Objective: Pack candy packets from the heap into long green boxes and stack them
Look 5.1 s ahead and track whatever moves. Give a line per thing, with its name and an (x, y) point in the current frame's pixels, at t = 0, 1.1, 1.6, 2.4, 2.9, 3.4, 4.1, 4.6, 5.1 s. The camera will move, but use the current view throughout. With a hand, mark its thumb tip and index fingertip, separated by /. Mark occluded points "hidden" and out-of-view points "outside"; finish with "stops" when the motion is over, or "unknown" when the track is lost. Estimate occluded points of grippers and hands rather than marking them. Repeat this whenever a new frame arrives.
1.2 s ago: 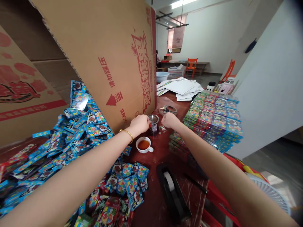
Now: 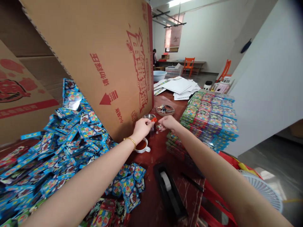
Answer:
small red string: (154, 120) (155, 128) (157, 129) (156, 125) (157, 123) (156, 124) hidden hidden hidden
left hand: (154, 122)/(153, 126) (151, 128)/(149, 132) (155, 130)/(153, 134) (156, 127)/(155, 132) (155, 126)/(155, 131) (158, 126)/(157, 131) (152, 121)/(149, 122) (150, 110)/(149, 114) (147, 114)/(146, 113)
right hand: (159, 122)/(157, 123) (155, 131)/(157, 129) (155, 127)/(157, 126) (156, 125)/(157, 121) (155, 125)/(158, 125) (156, 126)/(156, 126) (153, 130)/(155, 127) stops

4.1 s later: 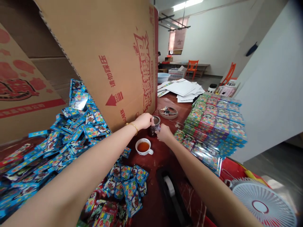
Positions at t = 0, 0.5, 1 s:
left hand: (155, 123)/(153, 124) (155, 112)/(153, 115) (151, 116)/(149, 114)

